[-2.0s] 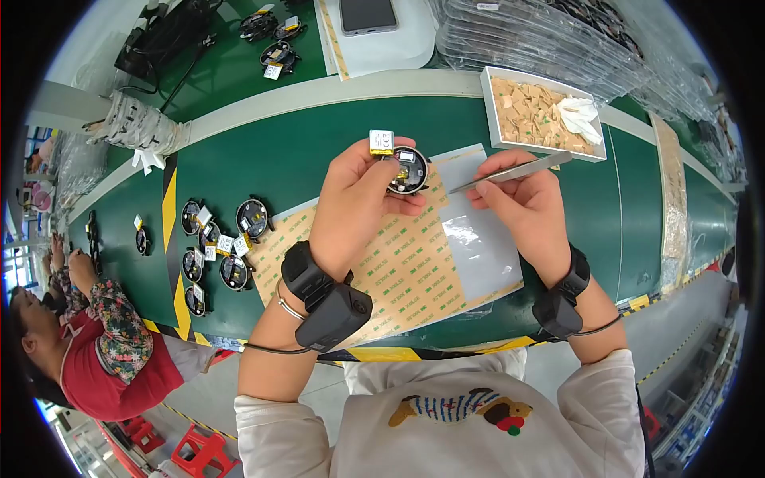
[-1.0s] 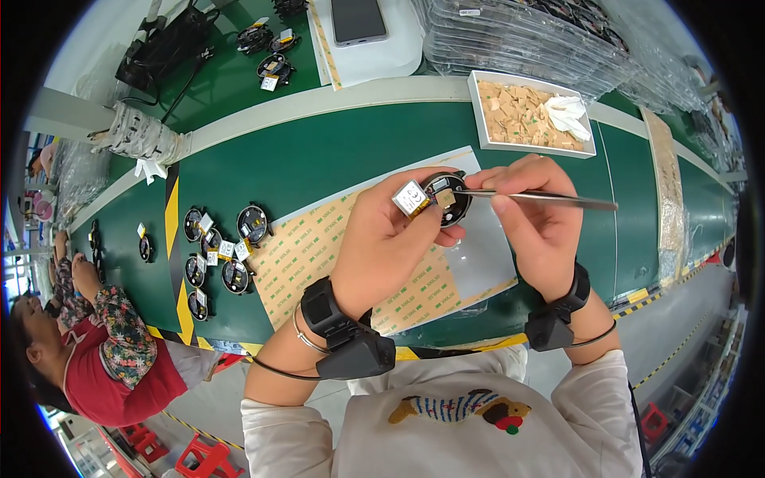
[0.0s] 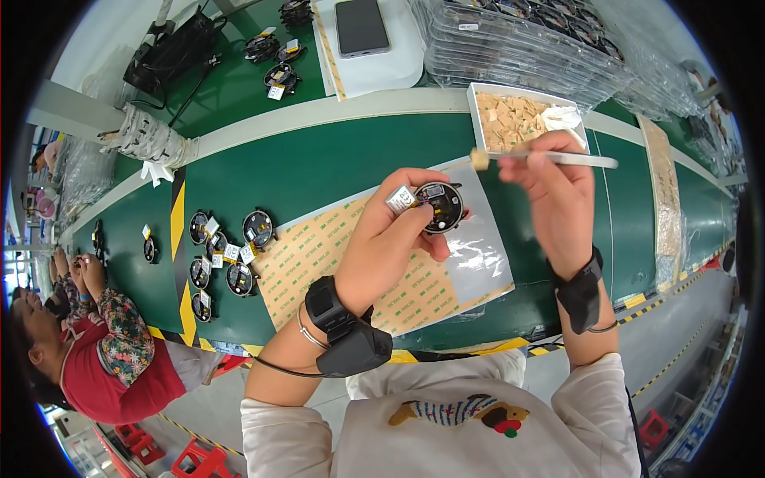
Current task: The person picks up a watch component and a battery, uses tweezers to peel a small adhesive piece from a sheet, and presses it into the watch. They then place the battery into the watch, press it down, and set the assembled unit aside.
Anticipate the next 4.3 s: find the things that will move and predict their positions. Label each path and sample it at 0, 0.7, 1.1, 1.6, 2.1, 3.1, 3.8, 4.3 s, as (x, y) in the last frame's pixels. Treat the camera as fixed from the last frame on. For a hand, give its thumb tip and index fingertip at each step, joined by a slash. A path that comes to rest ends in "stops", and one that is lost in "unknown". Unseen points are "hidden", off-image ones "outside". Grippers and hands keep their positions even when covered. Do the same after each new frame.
metal tweezers: (552, 158) (520, 153) (516, 172) (510, 194) (511, 211) (520, 204) (522, 206) (490, 194)
round watch case with battery: (438, 207) (437, 232) (460, 207) (443, 205) (448, 203) (445, 211) (457, 214) (455, 227)
left hand: (424, 206)/(448, 182) (445, 219)/(461, 203) (451, 202)/(461, 187) (446, 202)/(455, 181) (441, 206)/(450, 172) (437, 214)/(452, 186) (454, 231)/(462, 184) (456, 238)/(446, 224)
right hand: (531, 164)/(527, 158) (512, 168)/(502, 154) (474, 202)/(471, 183) (466, 208)/(467, 189) (464, 215)/(476, 206) (461, 230)/(477, 231) (467, 222)/(486, 221) (465, 226)/(474, 210)

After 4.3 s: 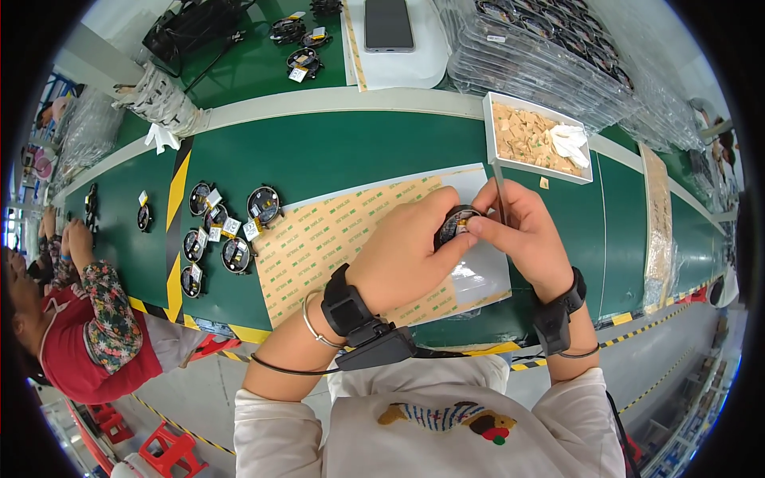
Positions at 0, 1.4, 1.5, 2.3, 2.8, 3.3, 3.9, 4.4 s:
metal tweezers: (500, 197) (443, 220) (448, 215) (506, 175) (519, 173) (520, 190) (512, 225) (550, 176)
round watch case with battery: (459, 227) (535, 190) stops
round watch case with battery: (264, 203) (334, 177) (342, 176) (418, 178) (422, 181) (437, 193) stops
3M adhesive sheet: (359, 235) (382, 253) (385, 251) (431, 251) stops
small tan adhesive piece: hidden hidden hidden (443, 169) (457, 169) (444, 193) (437, 190) (477, 167)
left hand: (463, 236)/(454, 221) (338, 197)/(331, 153) (351, 197)/(345, 150) (413, 181)/(419, 159) (414, 194)/(426, 168) (430, 207)/(444, 179) (437, 196)/(442, 180) (433, 191)/(438, 169)
right hand: (473, 225)/(483, 211) (449, 269)/(444, 215) (454, 261)/(451, 208) (485, 172)/(484, 164) (498, 170)/(499, 168) (497, 188)/(500, 184) (481, 213)/(484, 204) (533, 170)/(532, 162)

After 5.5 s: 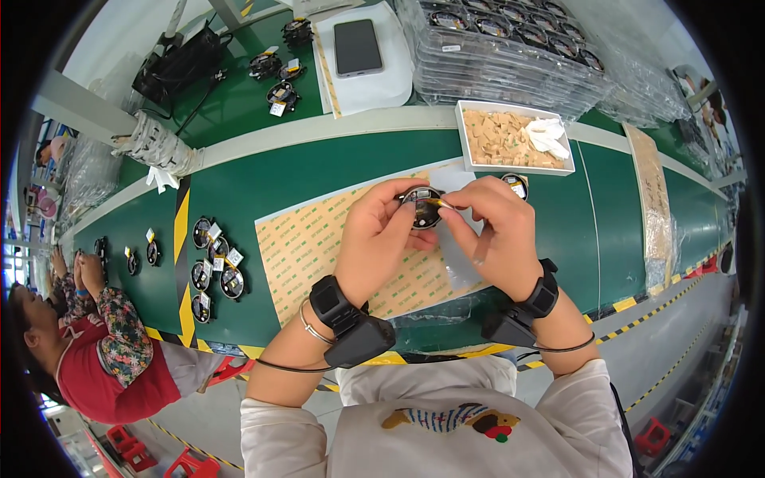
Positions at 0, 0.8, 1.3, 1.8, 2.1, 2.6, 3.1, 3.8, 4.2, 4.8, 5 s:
metal tweezers: hidden (493, 200) (487, 185) (482, 187) (483, 201) (488, 218) (471, 212) (545, 165) (570, 158) (488, 182) (489, 181)
round watch case with battery: (421, 207) (427, 200) (431, 212) (433, 218) (430, 226) (434, 234) (434, 228) (526, 190) (547, 187) stops
round watch case with battery: (203, 232) (203, 232) (203, 232) (203, 232) (203, 232) (203, 232) (203, 232) (204, 229) (225, 225) (390, 175) (397, 179)
left hand: (414, 203)/(424, 183) (425, 209)/(434, 178) (435, 231)/(433, 215) (441, 235)/(421, 223) (442, 245)/(419, 235) (441, 253)/(434, 238) (443, 240)/(440, 227) (207, 229)/(206, 206) (224, 220)/(222, 206) (381, 166)/(391, 155) (386, 168)/(400, 161)
right hand: (450, 212)/(451, 200) (440, 209)/(448, 208) (444, 213)/(458, 202) (444, 220)/(461, 215) (444, 230)/(456, 228) (446, 238)/(458, 240) (442, 226)/(459, 237) (529, 182)/(546, 181) (553, 167)/(565, 162) (466, 179)/(468, 174) (470, 177)/(474, 173)

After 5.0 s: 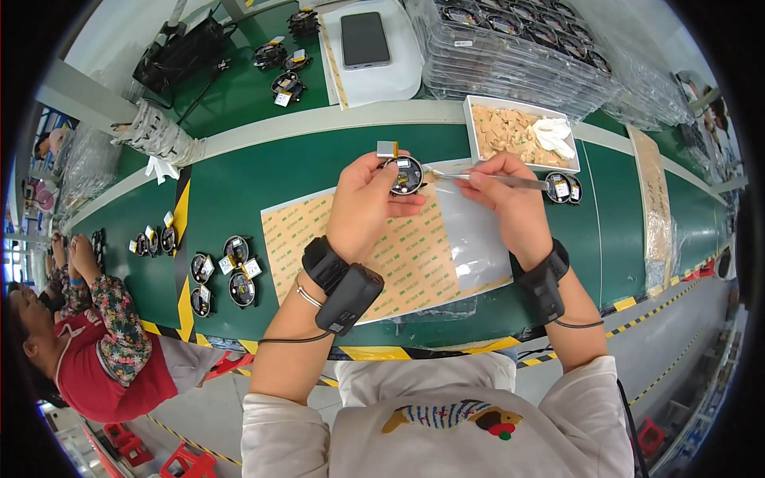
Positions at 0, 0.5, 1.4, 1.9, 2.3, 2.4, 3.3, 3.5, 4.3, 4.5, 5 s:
metal tweezers: (495, 179) (503, 187) (496, 211) (506, 194) (561, 168) (573, 172) (496, 214) (499, 214) (502, 182) (497, 179) (490, 191)
round watch case with battery: (403, 176) (426, 189) (425, 199) (429, 194) (434, 200) (442, 198) (441, 201) (447, 194) (453, 205) (448, 207) (451, 219)
small tan adhesive piece: (429, 177) (431, 189) (426, 196) (432, 197) (508, 148) hidden hidden hidden hidden hidden hidden
left hand: (392, 164)/(405, 157) (416, 188)/(433, 172) (418, 193)/(437, 180) (415, 188)/(439, 175) (424, 193)/(446, 181) (429, 204)/(447, 182) (437, 198)/(451, 183) (438, 203)/(452, 179) (452, 217)/(460, 188) (448, 219)/(446, 192) (456, 232)/(442, 217)
right hand: (476, 175)/(480, 171) (484, 180)/(491, 181) (469, 209)/(476, 201) (487, 190)/(494, 185) (541, 154)/(537, 153) (551, 149)/(543, 146) (453, 207)/(468, 214) (452, 209)/(465, 217) (462, 205)/(476, 202) (462, 210)/(470, 199) (459, 217)/(468, 212)

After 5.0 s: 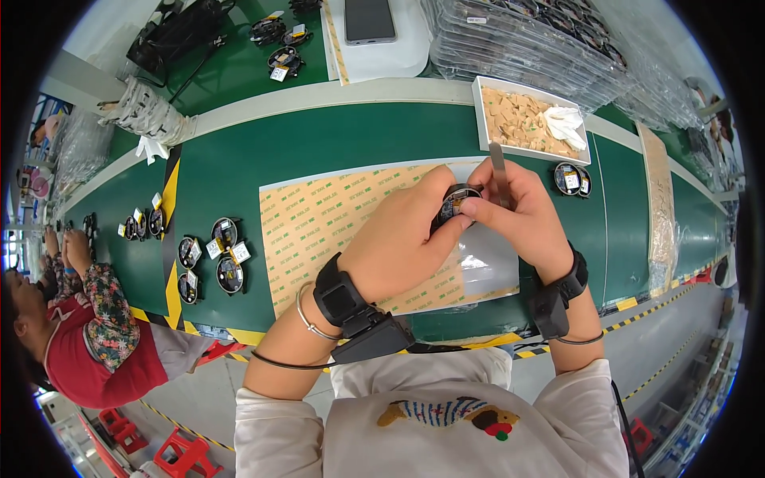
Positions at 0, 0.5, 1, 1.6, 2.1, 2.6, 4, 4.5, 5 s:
metal tweezers: (500, 177) (503, 190) (493, 190) (555, 185) (559, 191) (527, 271) (538, 207) (530, 241) (576, 187)
round watch case with battery: (458, 206) (460, 206) (458, 212) (534, 199) (535, 184) stops
round watch case with battery: (225, 232) (225, 232) (225, 232) (225, 232) (254, 207) (459, 208) (459, 209) (450, 219) (450, 214)
small tan adhesive piece: hidden hidden hidden hidden hidden (468, 286) (463, 209) (485, 188) (509, 166)
left hand: (462, 220)/(447, 202) (466, 223)/(456, 202) (469, 221)/(457, 211) (332, 194)/(317, 170) (262, 205)/(254, 198) (449, 216)/(462, 190) (451, 220)/(461, 190) (455, 217)/(456, 202) (428, 195)/(462, 196)
right hand: (466, 204)/(475, 198) (466, 197)/(480, 217) (464, 197)/(470, 217) (530, 193)/(541, 195) (560, 176)/(543, 185) (495, 282)/(503, 271) (501, 208)/(505, 201) (493, 229)/(493, 224) (549, 182)/(550, 172)

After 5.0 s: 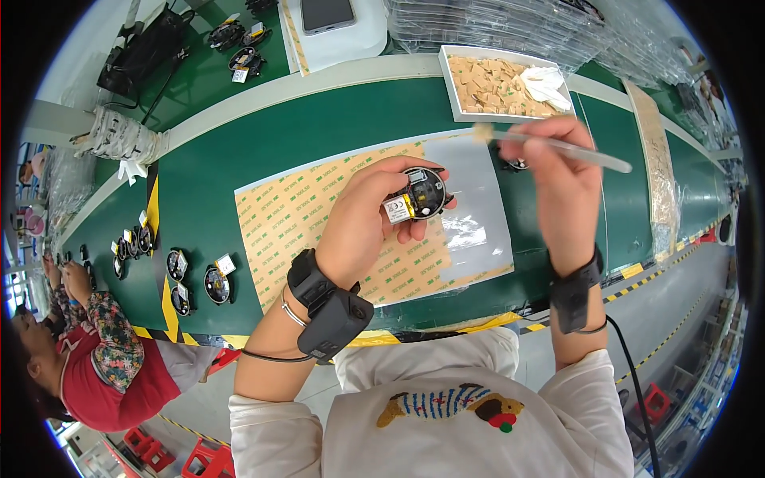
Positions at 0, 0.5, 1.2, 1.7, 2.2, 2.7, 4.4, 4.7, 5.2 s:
metal tweezers: (562, 148) (552, 124) (555, 126) (516, 145) (567, 111) (489, 155) (469, 161) (474, 154) (467, 154)
round watch case with battery: (423, 192) (418, 182) (404, 162) (411, 168) (407, 172) (415, 166) (416, 175) (422, 169) (426, 196)
small tan adhesive piece: (483, 133) (448, 144) (405, 160) (427, 161) hidden hidden hidden hidden hidden
left hand: (399, 175)/(438, 172) (410, 183)/(438, 164) (394, 184)/(415, 137) (401, 188)/(420, 143) (396, 188)/(418, 145) (406, 189)/(421, 135) (416, 175)/(425, 153) (423, 182)/(427, 145) (439, 208)/(430, 200)
right hand: (530, 145)/(531, 134) (517, 114)/(521, 100) (506, 132)/(515, 116) (482, 156)/(489, 139) (536, 109)/(541, 99) (452, 171)/(453, 152) (432, 181)/(443, 177) (436, 176)/(445, 162) (434, 198)/(460, 188)

